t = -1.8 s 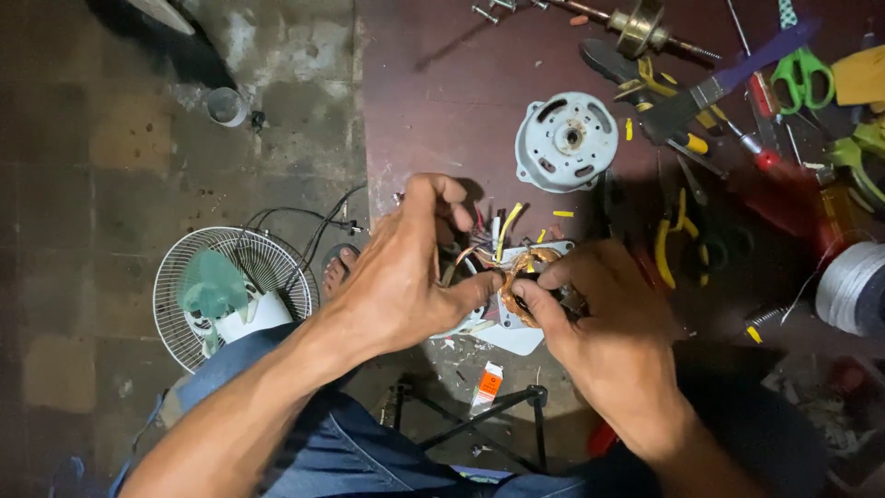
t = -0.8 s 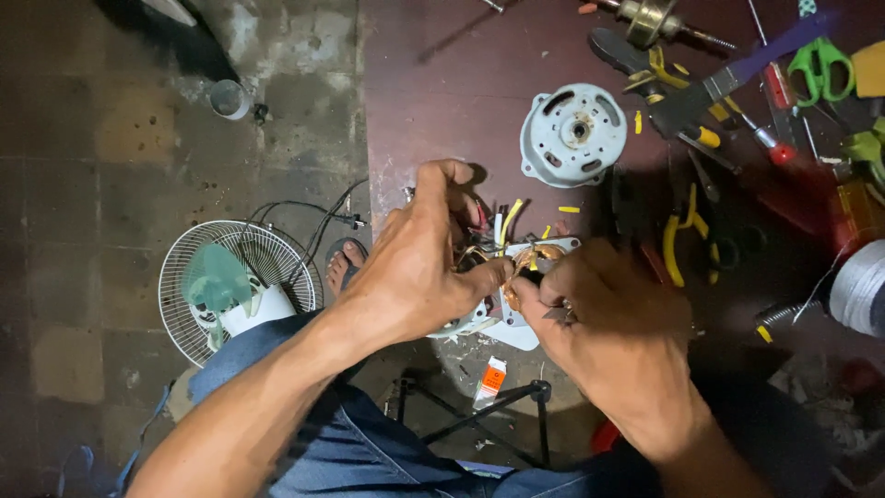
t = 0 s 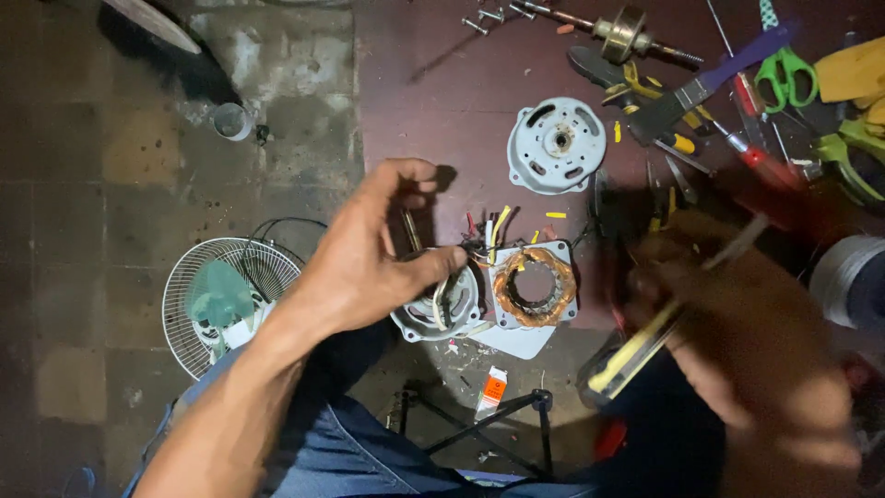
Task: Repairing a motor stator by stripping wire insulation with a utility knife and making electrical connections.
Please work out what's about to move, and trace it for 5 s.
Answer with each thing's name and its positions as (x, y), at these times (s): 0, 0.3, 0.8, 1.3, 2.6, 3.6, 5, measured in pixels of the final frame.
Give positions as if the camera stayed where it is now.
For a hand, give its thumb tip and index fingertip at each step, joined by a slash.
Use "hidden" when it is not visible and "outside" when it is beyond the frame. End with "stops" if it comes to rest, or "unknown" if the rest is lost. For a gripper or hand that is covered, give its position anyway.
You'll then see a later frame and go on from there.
yellow utility knife: (655, 332) (610, 366) (597, 333) (590, 351) (541, 310) stops
left hand: (459, 261)/(435, 176) (487, 280)/(468, 173) (495, 294)/(491, 187) (493, 287)/(488, 183) (469, 313)/(472, 177) stops
right hand: (678, 258)/(659, 226) (623, 332)/(587, 264) (592, 367)/(591, 338) (576, 373)/(574, 340) (571, 343)/(546, 305) (563, 341)/(545, 296) (568, 340)/(550, 297)

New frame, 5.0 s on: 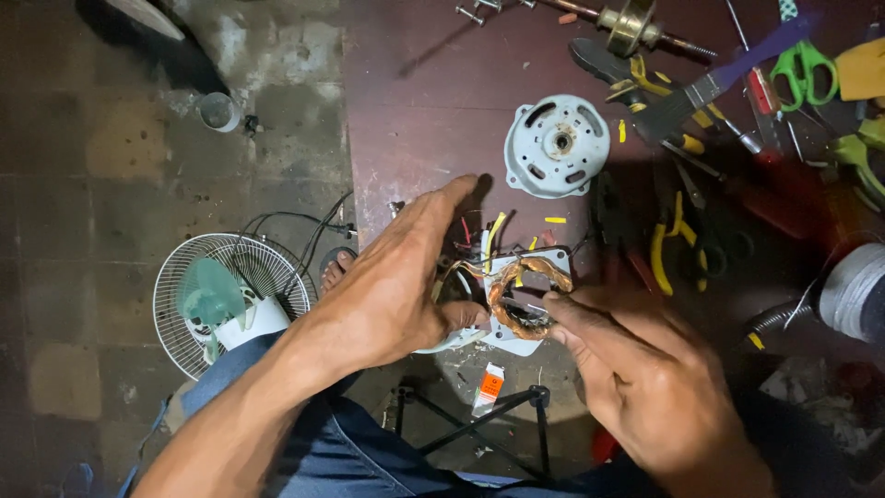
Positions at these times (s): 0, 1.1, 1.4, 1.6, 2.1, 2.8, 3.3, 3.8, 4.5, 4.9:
left hand: (469, 325)/(475, 180) (473, 330)/(478, 182) (472, 329)/(478, 183) (472, 330)/(480, 184) (471, 332)/(482, 185) (469, 331)/(480, 185) (469, 332)/(478, 184) (467, 335)/(480, 187) (470, 330)/(482, 185) (480, 304)/(470, 184)

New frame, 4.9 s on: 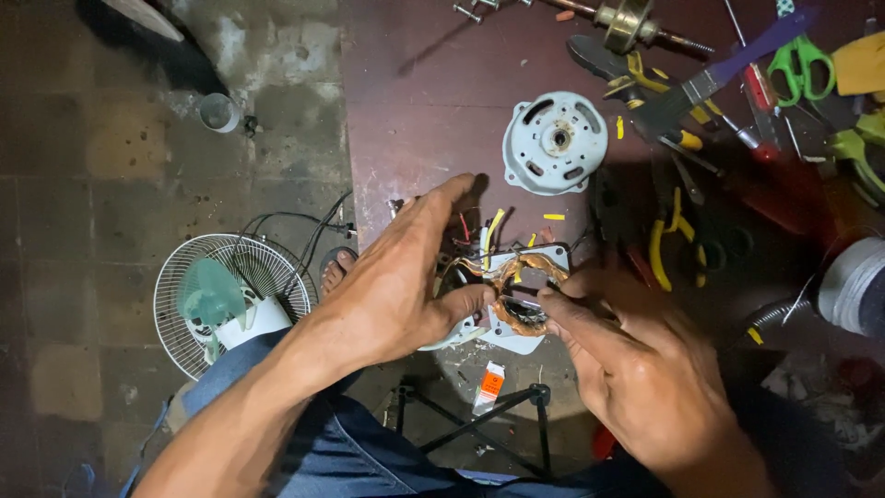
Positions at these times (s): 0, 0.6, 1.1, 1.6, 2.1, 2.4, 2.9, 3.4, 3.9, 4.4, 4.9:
left hand: (479, 302)/(468, 183) (477, 293)/(460, 165) (481, 292)/(455, 159) (484, 288)/(455, 155) (489, 290)/(484, 163) (500, 293)/(502, 171) (502, 293)/(498, 178) stops
right hand: (569, 335)/(552, 301) (569, 337)/(551, 302) (570, 339)/(550, 305) (566, 338)/(548, 303) (572, 333)/(560, 304) (569, 339)/(558, 311) (571, 341)/(556, 313) (557, 349)/(550, 313) stops

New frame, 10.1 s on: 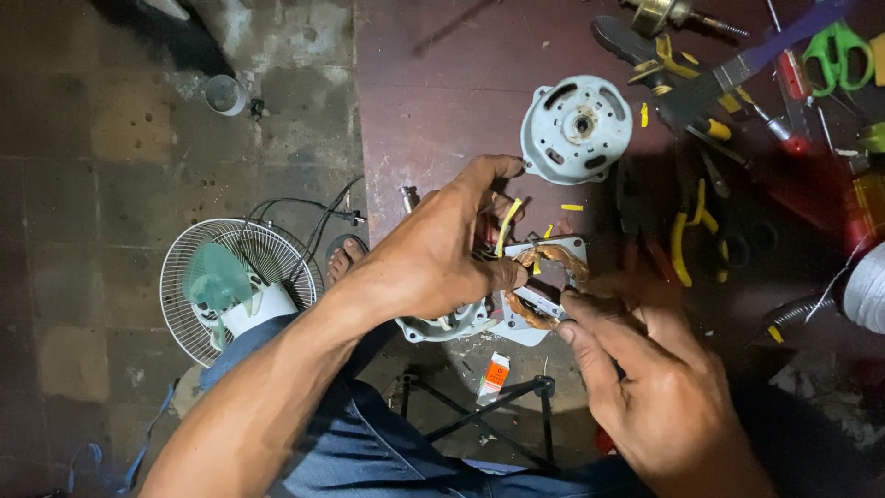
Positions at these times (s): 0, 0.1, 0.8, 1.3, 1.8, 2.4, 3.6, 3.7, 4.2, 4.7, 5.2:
right hand: (575, 347)/(574, 309) (575, 346)/(576, 307) (573, 345)/(572, 306) (581, 336)/(576, 300) (581, 340)/(570, 303) (585, 345)/(572, 305) (600, 330)/(579, 299) (596, 333)/(576, 302) stops

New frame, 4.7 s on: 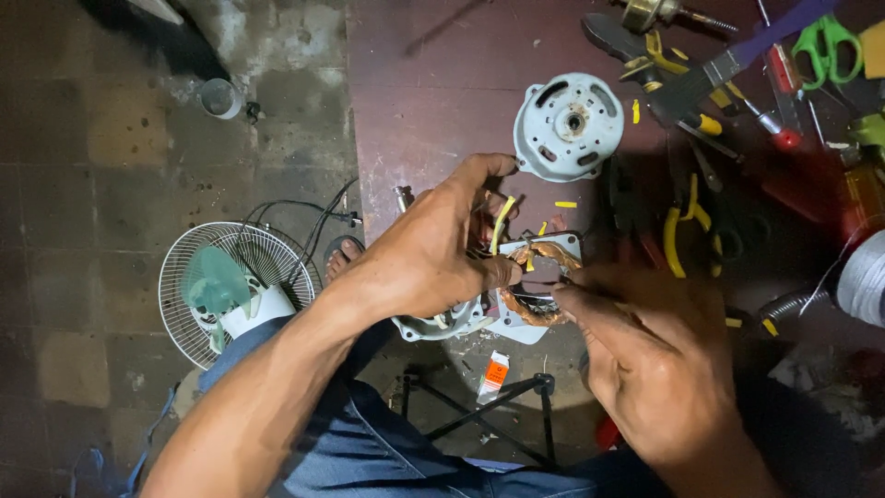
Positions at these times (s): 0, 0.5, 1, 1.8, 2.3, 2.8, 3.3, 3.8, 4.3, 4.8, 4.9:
yellow utility knife: (550, 297) (550, 297) (551, 297) (603, 303) stops

